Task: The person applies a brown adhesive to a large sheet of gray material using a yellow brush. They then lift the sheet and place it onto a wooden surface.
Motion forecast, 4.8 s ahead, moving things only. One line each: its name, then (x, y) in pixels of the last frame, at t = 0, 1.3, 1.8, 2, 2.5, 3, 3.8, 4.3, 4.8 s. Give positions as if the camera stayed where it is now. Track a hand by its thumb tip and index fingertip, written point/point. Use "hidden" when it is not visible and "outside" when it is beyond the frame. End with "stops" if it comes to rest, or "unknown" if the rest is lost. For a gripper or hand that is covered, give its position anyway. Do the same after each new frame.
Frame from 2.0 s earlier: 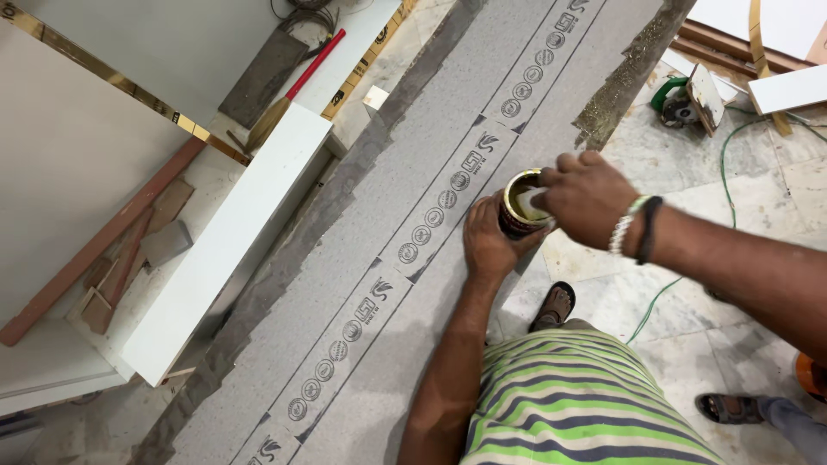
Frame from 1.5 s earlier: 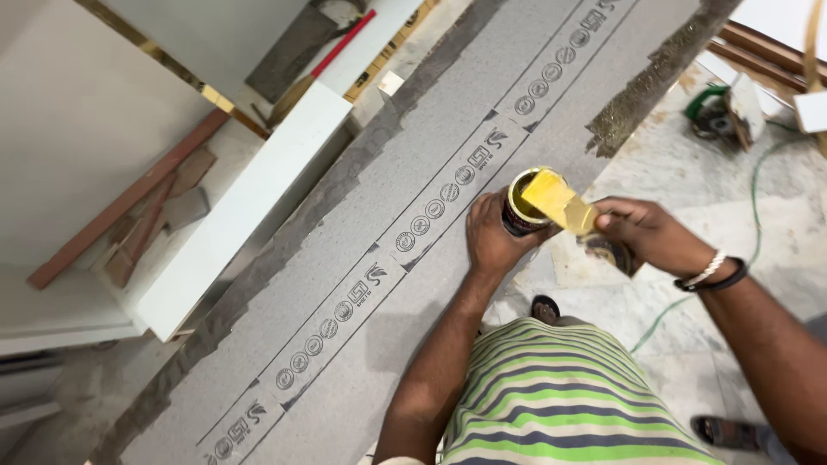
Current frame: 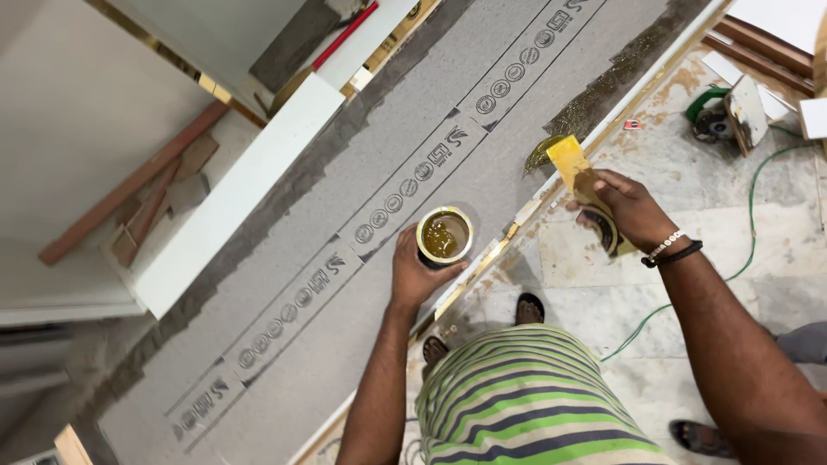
small tin can of brown adhesive: (443, 239) (416, 279) (420, 277) (407, 293) (400, 295) (368, 329) (320, 379) (324, 379) (306, 396)
flat yellow-tipped spreader brush: (588, 191) (575, 151) (497, 245) (501, 238) (477, 240) (498, 230) (459, 262) (417, 334) (394, 349)
left hand: (467, 265)/(437, 224) (434, 308)/(404, 265) (430, 308)/(403, 264) (420, 319)/(391, 272) (416, 327)/(389, 283) (396, 351)/(363, 313) (342, 404)/(311, 364) (343, 406)/(311, 366) (331, 426)/(302, 382)
right hand: (593, 181)/(577, 175) (575, 173)/(582, 158) (495, 272)/(504, 252) (506, 260)/(513, 238) (478, 266)/(487, 244) (500, 248)/(506, 228) (470, 281)/(472, 263) (422, 359)/(427, 336) (393, 380)/(403, 352)

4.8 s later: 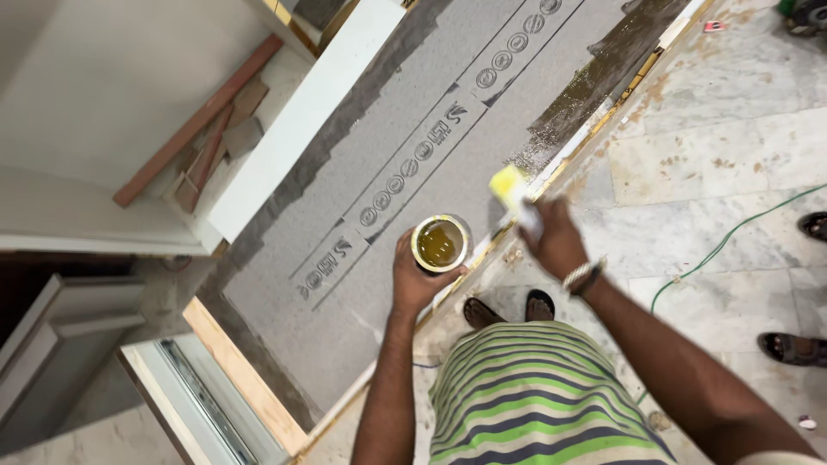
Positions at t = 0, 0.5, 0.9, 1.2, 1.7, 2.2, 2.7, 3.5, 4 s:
small tin can of brown adhesive: (438, 244) (417, 264) (406, 284) (393, 301) (388, 313) (362, 345) (355, 348) (336, 349) (328, 359)
flat yellow-tipped spreader brush: (519, 203) (519, 183) (478, 264) (507, 197) (455, 276) (439, 264) (467, 248) (340, 388) (315, 371)
left hand: (466, 272)/(433, 230) (450, 287)/(412, 250) (430, 312)/(400, 275) (412, 327)/(386, 293) (401, 339)/(370, 297) (380, 369)/(347, 329) (375, 369)/(345, 330) (341, 379)/(323, 331) (332, 388)/(314, 338)
right hand: (521, 233)/(529, 206) (530, 201)/(532, 180) (493, 274)/(491, 248) (510, 216)/(517, 197) (467, 299)/(469, 276) (445, 291)/(447, 271) (464, 271)/(468, 249) (349, 417)/(342, 379) (326, 394)/(319, 371)

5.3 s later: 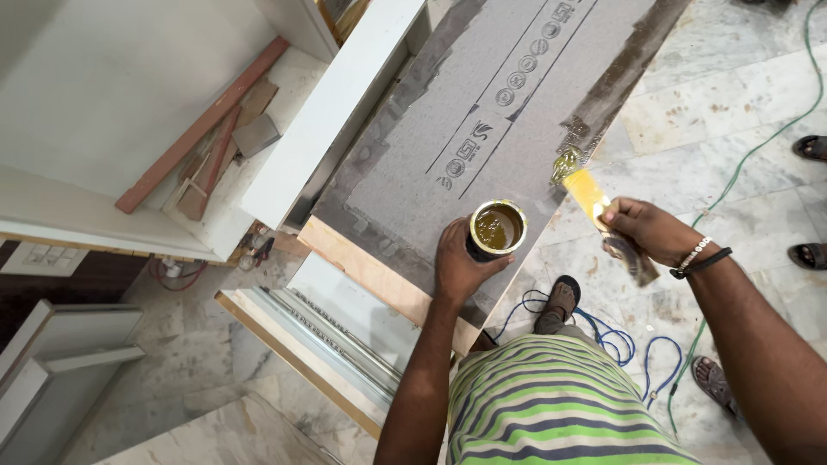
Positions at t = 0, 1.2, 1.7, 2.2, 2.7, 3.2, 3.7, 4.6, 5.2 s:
small tin can of brown adhesive: (495, 230) (497, 245) (488, 246) (388, 351) (368, 411) (432, 413) (432, 366) (412, 345) (410, 338)
flat yellow-tipped spreader brush: (606, 221) (565, 225) (555, 201) (534, 256) (502, 283) (547, 244) (504, 280) (492, 327) (492, 357)
left hand: (511, 260)/(481, 220) (514, 269)/(479, 236) (509, 272)/(468, 243) (429, 358)/(390, 337) (415, 402)/(379, 386) (469, 393)/(417, 391) (462, 355)/(425, 354) (445, 340)/(404, 349) (475, 392)/(452, 381)
right hand: (602, 209)/(602, 226) (569, 252)/(563, 225) (564, 221)/(558, 199) (552, 280)/(547, 252) (522, 288)/(514, 267) (565, 263)/(561, 238) (527, 293)/(517, 270) (515, 338)/(497, 308) (523, 369)/(496, 336)

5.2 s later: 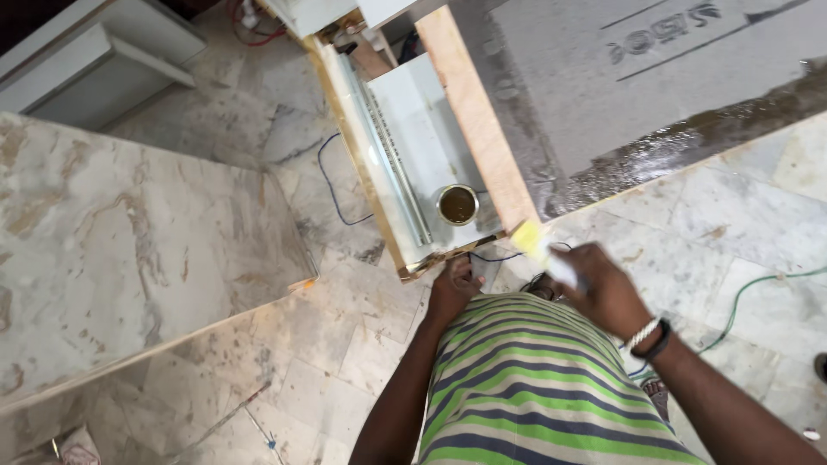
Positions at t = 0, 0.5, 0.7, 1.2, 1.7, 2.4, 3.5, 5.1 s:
flat yellow-tipped spreader brush: (545, 256) (453, 212) (454, 213) (456, 214) (456, 214) hidden hidden hidden
long gray laminate sheet: (640, 78) (640, 78) (640, 78) (640, 78) outside outside outside outside
left hand: (480, 283)/(464, 263) (479, 298)/(469, 275) (476, 309)/(471, 289) (482, 251)/(492, 242) (556, 167)/(489, 151) outside outside outside
right hand: (557, 286)/(552, 245) (460, 245)/(473, 209) (459, 245)/(483, 205) (590, 265)/(609, 250) outside outside outside unknown

